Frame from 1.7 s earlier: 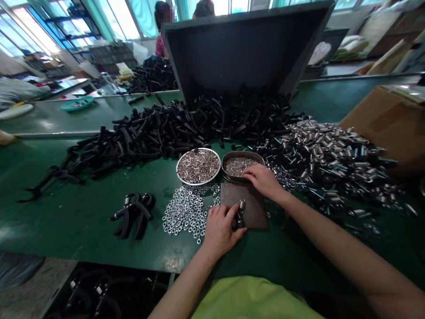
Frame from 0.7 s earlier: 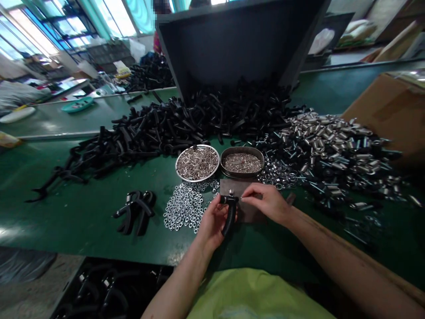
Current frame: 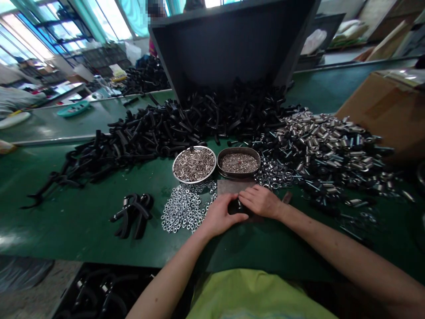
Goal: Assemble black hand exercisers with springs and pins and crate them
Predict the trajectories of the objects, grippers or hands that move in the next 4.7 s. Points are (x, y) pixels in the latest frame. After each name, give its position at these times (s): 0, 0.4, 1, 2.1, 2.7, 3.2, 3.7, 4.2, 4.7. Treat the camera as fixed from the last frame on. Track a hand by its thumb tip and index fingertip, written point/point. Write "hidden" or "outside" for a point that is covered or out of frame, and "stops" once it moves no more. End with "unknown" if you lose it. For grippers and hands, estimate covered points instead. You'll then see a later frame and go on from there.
black exerciser handle with fitted spring: (236, 206) (240, 210) (241, 210) (247, 211) (252, 223) (251, 220) (252, 221) (247, 218) (253, 222)
wooden-handled hammer: (290, 202) (299, 215) (279, 214) (307, 213) stops
black hooked handle: hidden hidden hidden hidden hidden hidden (170, 157) (211, 206) (233, 215)
left hand: (247, 216)/(241, 198) (247, 223)/(239, 204) (245, 222)/(238, 205) (257, 221)/(244, 203) (127, 214)/(127, 216) (166, 151)/(165, 149) (163, 143)/(164, 144) (219, 208)/(218, 198) (260, 227)/(245, 211)
right hand: (244, 201)/(239, 200) (278, 207)/(274, 199) (273, 208)/(261, 199) (252, 210)/(247, 197) (252, 210)/(248, 209) (252, 209)/(249, 209) (253, 208)/(248, 208) (252, 201)/(244, 201) (256, 206)/(250, 208)

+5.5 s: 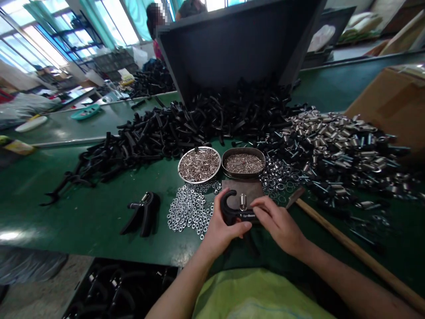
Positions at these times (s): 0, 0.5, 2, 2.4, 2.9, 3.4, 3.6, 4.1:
wooden-handled hammer: (323, 222) (323, 222) (323, 222) (323, 222) (323, 222) (316, 215) (316, 213) (276, 208)
left hand: (249, 222)/(230, 191) (251, 234)/(231, 200) (226, 191)/(223, 198) (235, 201)/(232, 205) (237, 204)/(234, 205) (235, 203)/(233, 206) (239, 207)/(236, 208) (237, 211)/(233, 206)
right hand: (254, 208)/(249, 208) (236, 214)/(240, 219) (226, 173)/(224, 173) (237, 187)/(233, 187) (239, 197)/(235, 195) (314, 220)/(319, 217) (313, 215)/(314, 212) (272, 205)/(264, 201)

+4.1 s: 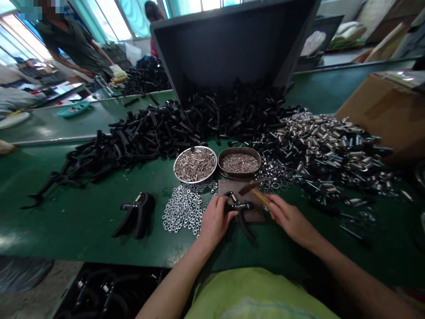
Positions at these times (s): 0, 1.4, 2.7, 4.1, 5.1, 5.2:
black exerciser handle with fitted spring: (241, 216) (223, 212) (224, 213) (225, 208) (229, 209) (229, 209)
wooden-handled hammer: (272, 206) hidden (295, 205) (302, 219) (262, 200) (263, 201)
black hooked handle: (227, 213) (239, 210) stops
left hand: (234, 211)/(230, 205) (242, 228)/(238, 213) (237, 162)/(237, 164) (232, 204)/(232, 205) (232, 203)/(231, 202) (232, 204)/(231, 201)
right hand: (268, 204)/(260, 200) (249, 171)/(247, 172) (239, 189)/(238, 191) (297, 222)/(304, 220) (259, 200)/(250, 191) (263, 199)/(253, 190)

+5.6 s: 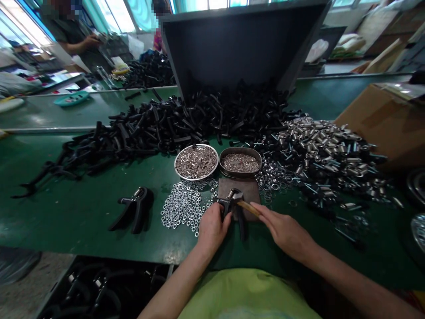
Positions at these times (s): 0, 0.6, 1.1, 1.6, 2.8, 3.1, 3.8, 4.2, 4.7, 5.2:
black exerciser handle with fitted spring: (226, 208) (225, 207) (126, 203) stops
wooden-handled hammer: (262, 215) (261, 201) (299, 217) (304, 207) (312, 223) stops
black hooked handle: (240, 212) (239, 210) (139, 202) (137, 206) stops
black plastic exerciser handle: hidden hidden hidden hidden (195, 184) (208, 203) (205, 199) (223, 205) (224, 209) (238, 217)
silver coil spring: hidden hidden hidden hidden hidden (298, 180) (302, 177) (265, 199) (254, 206) (258, 198)
left hand: (228, 214)/(224, 212) (227, 213)/(224, 211) (128, 203)/(125, 201) (204, 148)/(203, 147) (206, 186)/(204, 185) (208, 202)/(210, 201) (223, 201)/(218, 198) (244, 207)/(238, 202) (247, 211)/(246, 205) (255, 211)/(247, 216)
right hand: (264, 218)/(251, 206) (262, 199)/(253, 187) (302, 227)/(296, 212) (290, 208)/(283, 204) (301, 171)/(297, 168) (295, 182)/(295, 174) (299, 178)/(296, 173) (263, 201)/(261, 196) (249, 208)/(250, 205) (253, 201)/(254, 193)

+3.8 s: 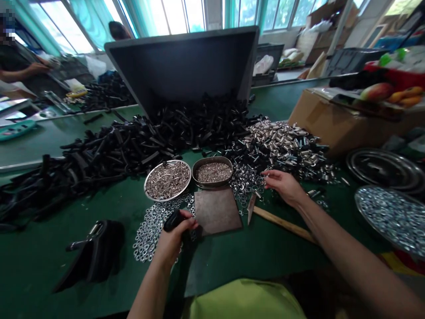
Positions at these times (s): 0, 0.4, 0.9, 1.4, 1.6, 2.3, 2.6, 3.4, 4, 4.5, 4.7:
black plastic exerciser handle: (175, 222) (193, 224) (194, 228) (212, 232) (216, 231) (212, 234) (208, 228) (217, 234) (202, 226) stops
silver coil spring: (264, 177) (232, 207) (223, 217) (225, 208) (222, 210) (214, 214) (207, 211) (222, 216) (204, 212) (195, 208) (194, 208)
adjusting screw with black knob: hidden hidden hidden hidden hidden hidden hidden hidden (225, 195) (207, 219) (208, 219)
left hand: (195, 218)/(191, 216) (214, 220)/(210, 216) (217, 224)/(216, 217) (226, 222)/(221, 228) (230, 223)/(224, 226) (224, 229)/(219, 234) (211, 214)/(218, 222) (219, 220)/(225, 231) (198, 207)/(203, 215) (199, 213)/(203, 219) unknown
right hand: (261, 179)/(260, 174) (229, 211)/(229, 205) (217, 221)/(220, 216) (221, 213)/(222, 203) (219, 216)/(218, 208) (235, 188)/(237, 190) (231, 190)/(232, 193) (234, 165)/(235, 165) (231, 193)/(225, 189) (207, 215)/(207, 213) (208, 215)/(203, 214)

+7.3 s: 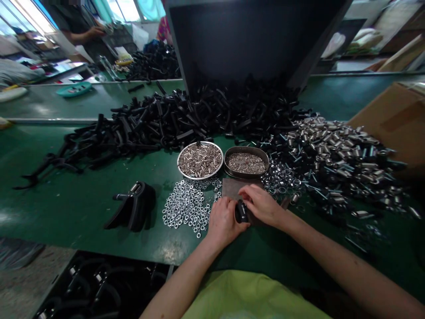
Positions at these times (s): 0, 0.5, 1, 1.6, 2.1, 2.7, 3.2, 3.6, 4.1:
wooden-handled hammer: (299, 213) (299, 213) (299, 213) (299, 213) (299, 213) (299, 213) (299, 213) (299, 213) (320, 230)
black plastic exerciser handle: (241, 213) (241, 212) (242, 214) (228, 209) (234, 208) (242, 211) (246, 204) (246, 215) (246, 213)
silver coil spring: (246, 201) (248, 203) (250, 206) (228, 189) (237, 189) (245, 192) (249, 197) (252, 200) (256, 204)
adjusting screw with black knob: hidden hidden hidden (223, 195) (226, 196) (233, 197) hidden hidden hidden
left hand: (247, 223)/(239, 206) (246, 226)/(241, 202) (247, 224)/(244, 200) (220, 190)/(227, 197) (223, 191)/(235, 198) (231, 191)/(241, 198) (248, 208)/(247, 200) (254, 228)/(249, 206) (252, 227)/(244, 207)
right hand: (246, 200)/(238, 197) (252, 203)/(243, 199) (252, 205)/(253, 204) (246, 167)/(246, 168) (253, 179)/(249, 177) (248, 199)/(249, 203) (250, 203)/(243, 197) (255, 208)/(248, 206) (311, 230)/(312, 229)

